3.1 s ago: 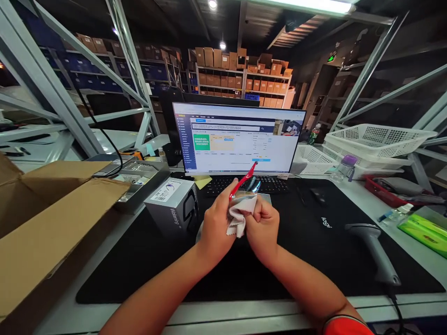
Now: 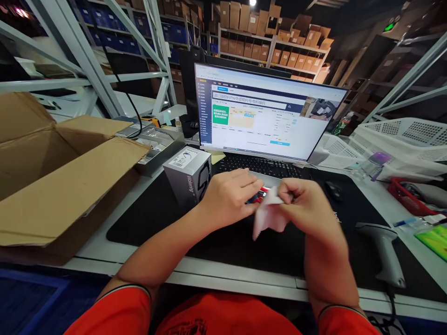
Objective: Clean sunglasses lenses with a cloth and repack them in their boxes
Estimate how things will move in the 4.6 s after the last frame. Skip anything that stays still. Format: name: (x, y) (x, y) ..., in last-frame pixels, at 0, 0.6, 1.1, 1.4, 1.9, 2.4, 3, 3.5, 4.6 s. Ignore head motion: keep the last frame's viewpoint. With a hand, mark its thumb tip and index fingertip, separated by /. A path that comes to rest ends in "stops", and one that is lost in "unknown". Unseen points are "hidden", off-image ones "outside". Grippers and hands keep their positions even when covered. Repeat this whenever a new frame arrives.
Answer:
red-framed sunglasses: (258, 195) (257, 193) (259, 195) (262, 187) (259, 184) (261, 193) (258, 193) (262, 194) (273, 154)
white cleaning cloth: (270, 214) (269, 212) (290, 215) (308, 208) (288, 201) (276, 208) (272, 209) hidden (272, 186)
left hand: (256, 191)/(262, 186) (252, 189)/(260, 184) (248, 192)/(261, 184) (243, 185)/(252, 173) (243, 180)/(253, 168) (253, 190)/(259, 183) (253, 191)/(262, 184) (249, 190)/(260, 180) (243, 186)/(250, 157)
right hand: (275, 203)/(292, 206) (275, 205)/(288, 209) (286, 220)/(314, 210) (303, 201)/(329, 195) (291, 193)/(309, 189) (273, 204)/(291, 204) (274, 209)/(298, 200) unknown

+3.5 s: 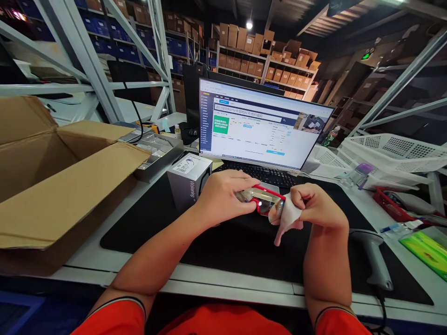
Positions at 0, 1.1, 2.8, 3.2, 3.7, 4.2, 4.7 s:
red-framed sunglasses: (263, 199) (272, 163) (271, 174) (273, 191) (266, 176) (272, 187) (283, 178)
white cleaning cloth: hidden (271, 192) (257, 204) (283, 189) (248, 195) (287, 187) (281, 196)
left hand: (250, 195)/(261, 186) (244, 191)/(252, 165) (260, 199)/(269, 184) (260, 202)/(272, 190) (261, 196)/(261, 181) (268, 199)/(268, 195) (268, 198)/(270, 191)

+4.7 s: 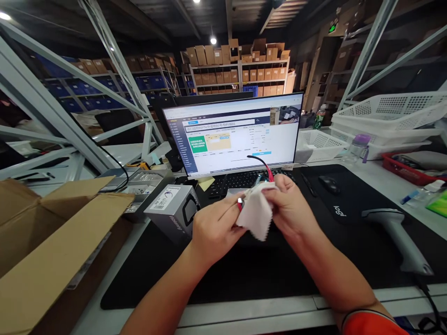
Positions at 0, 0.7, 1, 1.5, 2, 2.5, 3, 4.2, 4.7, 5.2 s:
red-framed sunglasses: (256, 188) (253, 219) (241, 225) (233, 212) (250, 230) (246, 226) (252, 230) (243, 229) stops
white cleaning cloth: (256, 210) (298, 172) (254, 216) (245, 216) (263, 227) (250, 226) (269, 215) (249, 222) (248, 225) (251, 229)
left hand: (246, 214)/(246, 207) (237, 224)/(240, 224) (232, 221)/(237, 220) (244, 220)/(241, 222) (245, 227)/(244, 230) (243, 224)/(243, 225) (242, 231)/(243, 234) (233, 220)/(240, 227) (237, 223)/(243, 230) (239, 223)/(244, 228)
right hand: (255, 192)/(281, 195) (307, 169)/(312, 150) (262, 223)/(257, 217) (246, 233)/(249, 235) (265, 238)/(287, 222) (249, 232)/(274, 222) (278, 230)/(299, 207) (248, 230)/(273, 221) (246, 233)/(272, 222) (246, 236)/(271, 222)

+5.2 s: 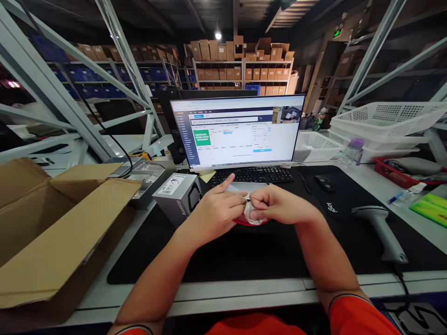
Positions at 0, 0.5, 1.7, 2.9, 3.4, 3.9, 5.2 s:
red-framed sunglasses: (244, 216) (254, 211) (247, 214) (232, 178) (248, 173) (259, 190) (245, 171)
white cleaning cloth: (251, 212) (284, 182) (260, 208) (242, 185) (246, 191) (271, 183) (244, 186)
left hand: (241, 208)/(245, 213) (238, 209)/(237, 216) (240, 209)/(245, 212) (233, 187)/(225, 184) (246, 197)/(240, 185) (251, 205)/(253, 198) (243, 196)/(240, 185)
right hand: (248, 218)/(269, 208) (289, 183)/(306, 181) (254, 219)/(248, 202) (245, 176)/(243, 172) (240, 190)/(249, 168) (269, 178)/(265, 154) (237, 190)/(252, 160)

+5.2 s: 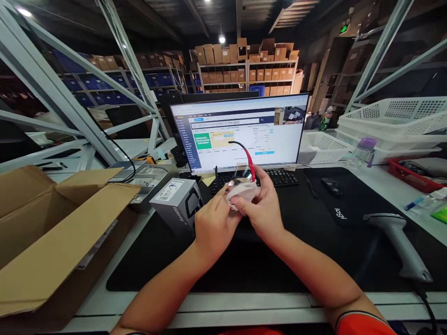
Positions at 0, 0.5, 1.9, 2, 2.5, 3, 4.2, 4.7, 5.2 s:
red-framed sunglasses: (243, 177) (257, 202) (256, 173) (260, 177) (230, 205) (235, 210) (231, 185) (237, 200) (244, 200)
white cleaning cloth: (242, 194) (270, 190) (267, 180) (274, 183) (242, 211) (241, 222) hidden (252, 193) (255, 187)
left hand: (241, 203)/(238, 192) (252, 217)/(256, 208) (233, 211)/(238, 194) (224, 200)/(227, 182) (228, 206)/(236, 192) (236, 214)/(243, 201) (223, 198)/(219, 182) (237, 206)/(237, 190) (238, 207)/(239, 192)
right hand: (233, 199)/(251, 164) (264, 181)/(264, 161) (265, 178)/(282, 184) (269, 179)/(289, 184) (245, 221)/(261, 214) (236, 223)/(255, 221) unknown

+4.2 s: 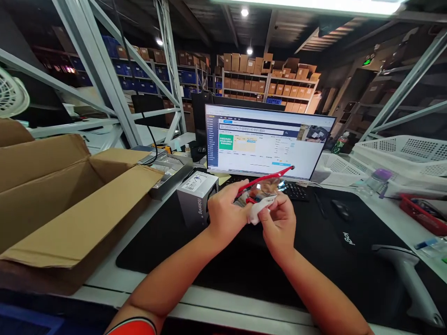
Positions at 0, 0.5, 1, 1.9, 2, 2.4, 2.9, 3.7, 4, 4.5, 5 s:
red-framed sunglasses: (260, 188) (264, 203) (269, 204) (264, 187) (262, 202) (257, 185) (258, 190) (255, 206) (256, 207) (261, 213) (265, 214)
white cleaning cloth: hidden (284, 199) (286, 194) (266, 198) (281, 199) (315, 184) (284, 204) (269, 223) (261, 219) (265, 221) (280, 229)
left hand: (251, 199)/(249, 183) (263, 209)/(266, 193) (261, 210)/(266, 196) (255, 208)/(260, 195) (258, 210)/(264, 195) (251, 196)/(253, 179) (247, 195)/(256, 178) (258, 210)/(264, 193) (254, 208)/(265, 195) (266, 214)/(270, 203) (256, 212)/(269, 199)

